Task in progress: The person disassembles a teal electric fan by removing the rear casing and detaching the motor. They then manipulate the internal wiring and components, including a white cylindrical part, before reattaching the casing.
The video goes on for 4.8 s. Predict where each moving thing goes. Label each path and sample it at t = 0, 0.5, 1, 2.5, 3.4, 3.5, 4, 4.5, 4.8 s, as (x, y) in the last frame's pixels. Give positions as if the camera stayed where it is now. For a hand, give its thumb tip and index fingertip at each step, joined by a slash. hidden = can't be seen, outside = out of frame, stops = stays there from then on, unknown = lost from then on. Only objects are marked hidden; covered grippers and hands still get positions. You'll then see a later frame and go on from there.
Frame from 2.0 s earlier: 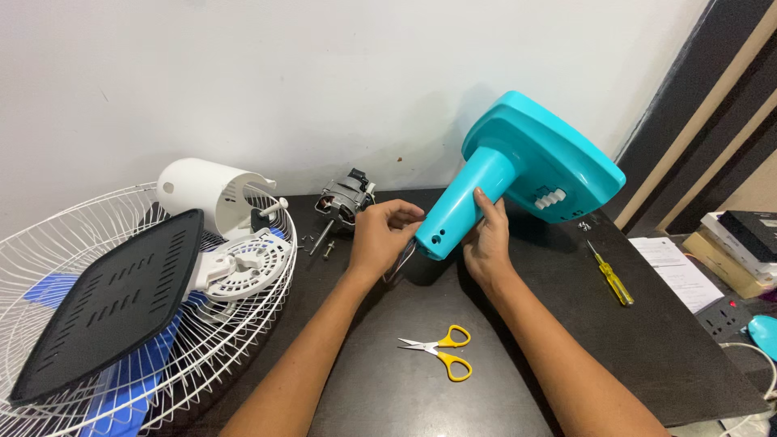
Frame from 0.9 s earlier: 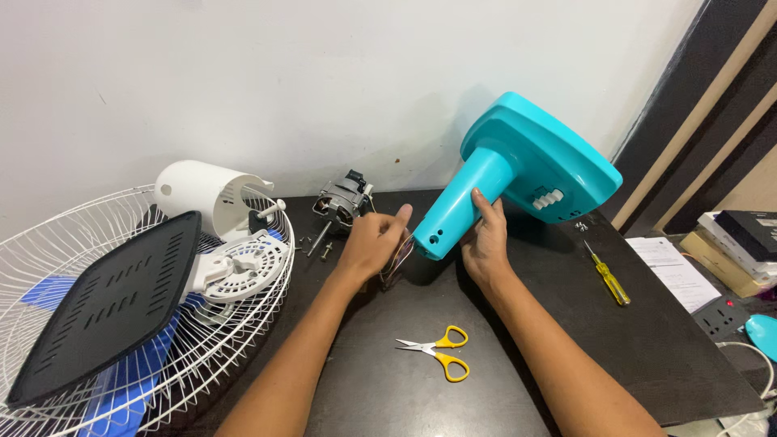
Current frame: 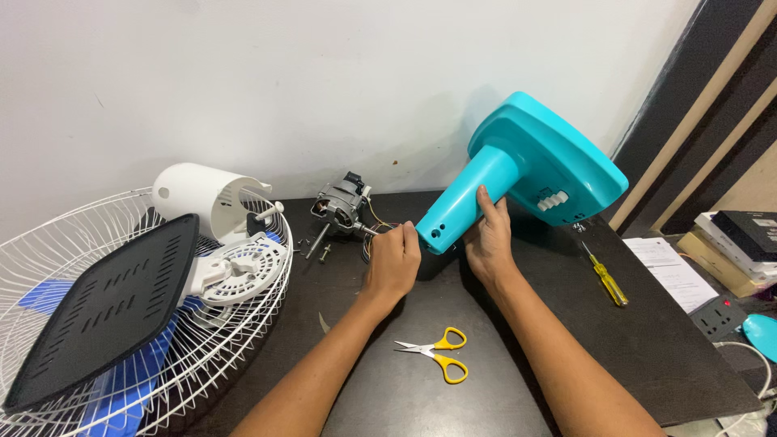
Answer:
teal fan base with stand: (520, 164) (514, 164) (505, 168) (406, 101) (311, 102) (304, 97) (295, 95) (346, 115) (355, 116)
bundle of motor wires: (374, 237) (375, 229) (374, 225) (459, 240) (402, 246) (401, 240) (463, 228) (483, 227) (490, 222)
left hand: (410, 225)/(413, 253) (399, 217)/(402, 237) (410, 220)/(408, 245) (425, 226)/(424, 208) (388, 193)/(384, 184) (386, 187)/(382, 181) (395, 192)/(376, 176) (426, 226)/(404, 202) (425, 227)/(399, 201)
right hand: (481, 188)/(490, 177) (477, 188)/(479, 175) (471, 192)/(474, 186) (460, 202)/(429, 201) (396, 245)/(404, 226) (407, 243)/(409, 223) (490, 209)/(481, 208) (544, 207)/(522, 208) (557, 208)/(536, 208)

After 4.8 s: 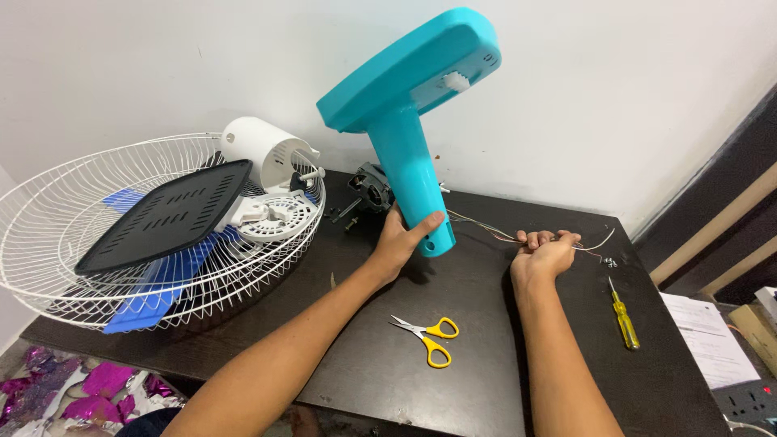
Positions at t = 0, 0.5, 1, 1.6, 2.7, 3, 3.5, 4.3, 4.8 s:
teal fan base with stand: (401, 107) (411, 108) (372, 98) (363, 93) (375, 102) (382, 101) (394, 101) (382, 102) (382, 104)
bundle of motor wires: (510, 238) (514, 243) (488, 236) (424, 218) (395, 211) (402, 213) stops
left hand: (438, 218)/(424, 193) (438, 218)/(426, 194) (412, 189)/(413, 174) (378, 154)/(410, 162) (359, 151)/(404, 155) (362, 153)/(408, 158) (367, 156)/(415, 161) stops
right hand: (579, 239)/(558, 234) (595, 253)/(564, 248) (546, 204)/(531, 210) (435, 218)/(435, 219) (396, 224)/(403, 220) (399, 219)/(402, 211) (402, 217)/(406, 220) (397, 224)/(400, 231) (395, 221)/(401, 230)

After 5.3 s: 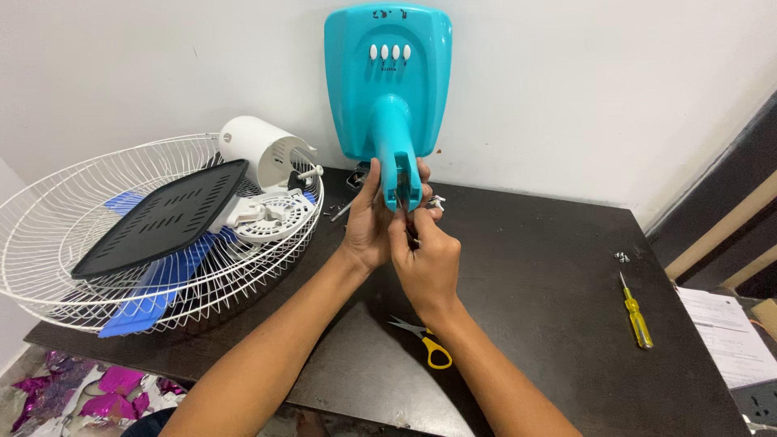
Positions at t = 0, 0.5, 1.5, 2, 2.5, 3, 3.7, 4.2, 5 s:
teal fan base with stand: (388, 97) (387, 97) (374, 91) (369, 91) (367, 93) (373, 92) (370, 94) (391, 91) (378, 87)
left hand: (372, 160)/(419, 162) (371, 160)/(417, 163) (367, 162)/(413, 161) (362, 159)/(406, 159) (362, 158)/(405, 157) (364, 159)/(407, 159) (359, 157)/(402, 155) (373, 165)/(419, 167) (371, 165)/(412, 164)
right hand: (396, 216)/(400, 225) (396, 213)/(399, 231) (401, 217)/(400, 248) (397, 214)/(393, 234) (387, 215)/(389, 224) (395, 212)/(384, 212) (392, 214)/(393, 233) (395, 217)/(396, 235) (399, 218)/(387, 231)

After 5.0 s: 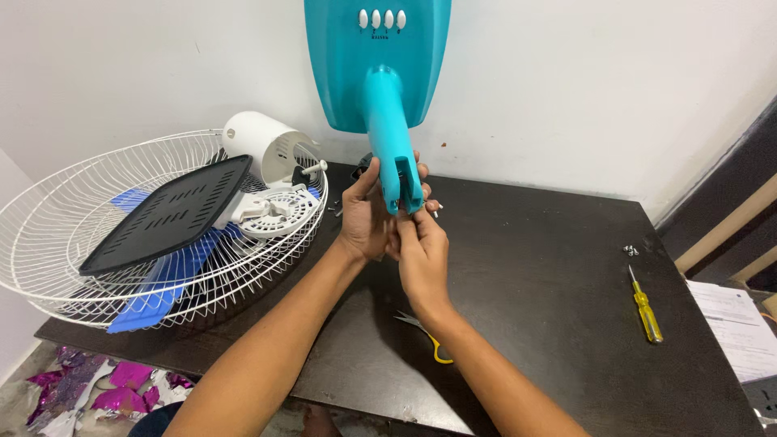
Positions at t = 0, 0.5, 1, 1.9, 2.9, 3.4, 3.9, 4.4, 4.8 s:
teal fan base with stand: (380, 78) (393, 79) (380, 82) (377, 82) (381, 78) (365, 71) (374, 65) (350, 61) (356, 63)
bundle of motor wires: (406, 215) (418, 222) (408, 216) (409, 215) (407, 214) (406, 220) (403, 221) (398, 229) (402, 228)
left hand: (373, 158)/(416, 157) (382, 162)/(423, 163) (372, 157)/(416, 157) (371, 160)/(415, 158) (376, 159)/(420, 157) (372, 163)/(415, 154) (372, 167)/(418, 153) (360, 176)/(406, 149) (366, 179)/(410, 158)
right hand: (402, 212)/(390, 225) (402, 212)/(402, 212) (417, 209)/(419, 212) (400, 207)/(397, 213) (403, 207)/(402, 232) (405, 213)/(401, 225) (398, 219)/(397, 227) (404, 213)/(396, 231) (402, 220)/(400, 224)

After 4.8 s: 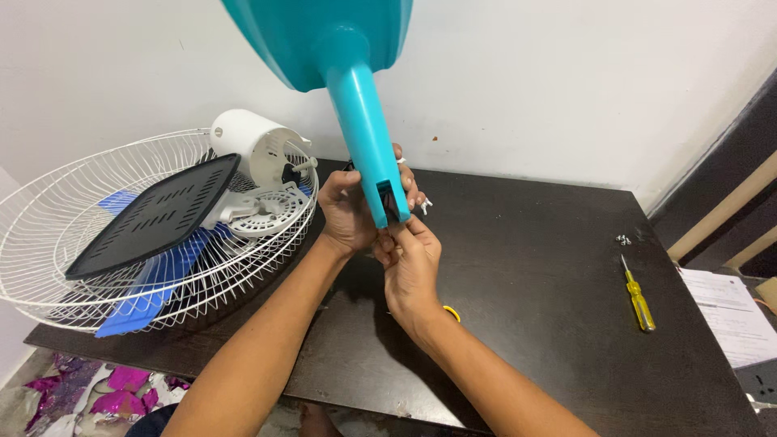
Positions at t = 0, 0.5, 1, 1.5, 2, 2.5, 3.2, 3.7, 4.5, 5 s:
teal fan base with stand: (338, 61) (334, 65) (344, 66) (346, 68) (401, 79) (490, 128) (493, 177) (485, 176) (482, 166) (482, 166)
bundle of motor wires: (392, 226) (391, 221) (388, 230) (384, 240) (385, 245) (404, 233) (390, 254) (400, 270) (400, 265) (408, 244)
left hand: (352, 178)/(396, 155) (354, 174)/(396, 157) (354, 168)/(396, 156) (353, 167)/(394, 157) (381, 170)/(415, 181) (448, 212)/(457, 232) (464, 226)/(472, 241) (451, 207)/(467, 232) (422, 249)/(457, 224) (430, 212)/(453, 205)
right hand: (392, 218)/(390, 222) (394, 211)/(390, 216) (387, 209)/(382, 210) (386, 211)/(379, 213) (391, 215)/(387, 215) (422, 246)/(424, 247) (422, 259)/(422, 253) (409, 277)/(419, 274) (402, 268)/(413, 255) (464, 245)/(465, 188)

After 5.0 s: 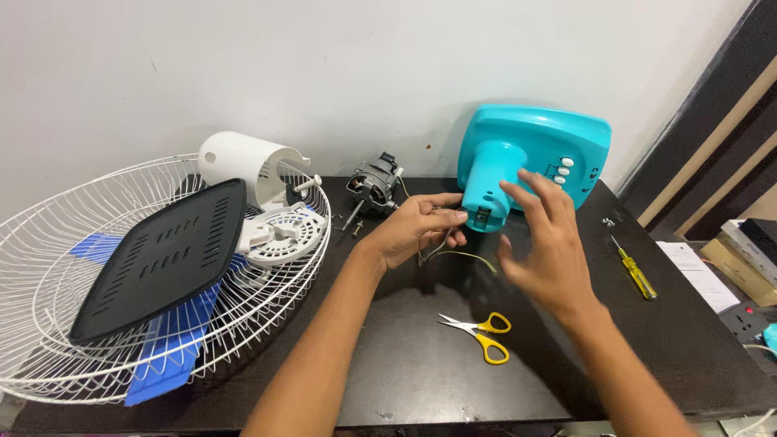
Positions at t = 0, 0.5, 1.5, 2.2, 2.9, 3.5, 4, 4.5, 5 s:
teal fan base with stand: (524, 160) (529, 152) (522, 133) stops
bundle of motor wires: (439, 249) (442, 219) (467, 168) (417, 193) (416, 195) (422, 194) (475, 190) (478, 205) (486, 201)
left hand: (463, 214)/(475, 205) (448, 179)/(450, 175) (465, 147)/(473, 140) (472, 153)/(470, 147) (466, 159)/(478, 154) (459, 155)/(468, 151) (461, 148)/(466, 134) (464, 164)/(470, 133) (478, 155)/(483, 135)
right hand: (505, 241)/(509, 188) (478, 191)/(494, 152) (492, 179)/(521, 140) (491, 178)/(525, 135) (495, 178)/(525, 137) (492, 179)/(521, 139) stops

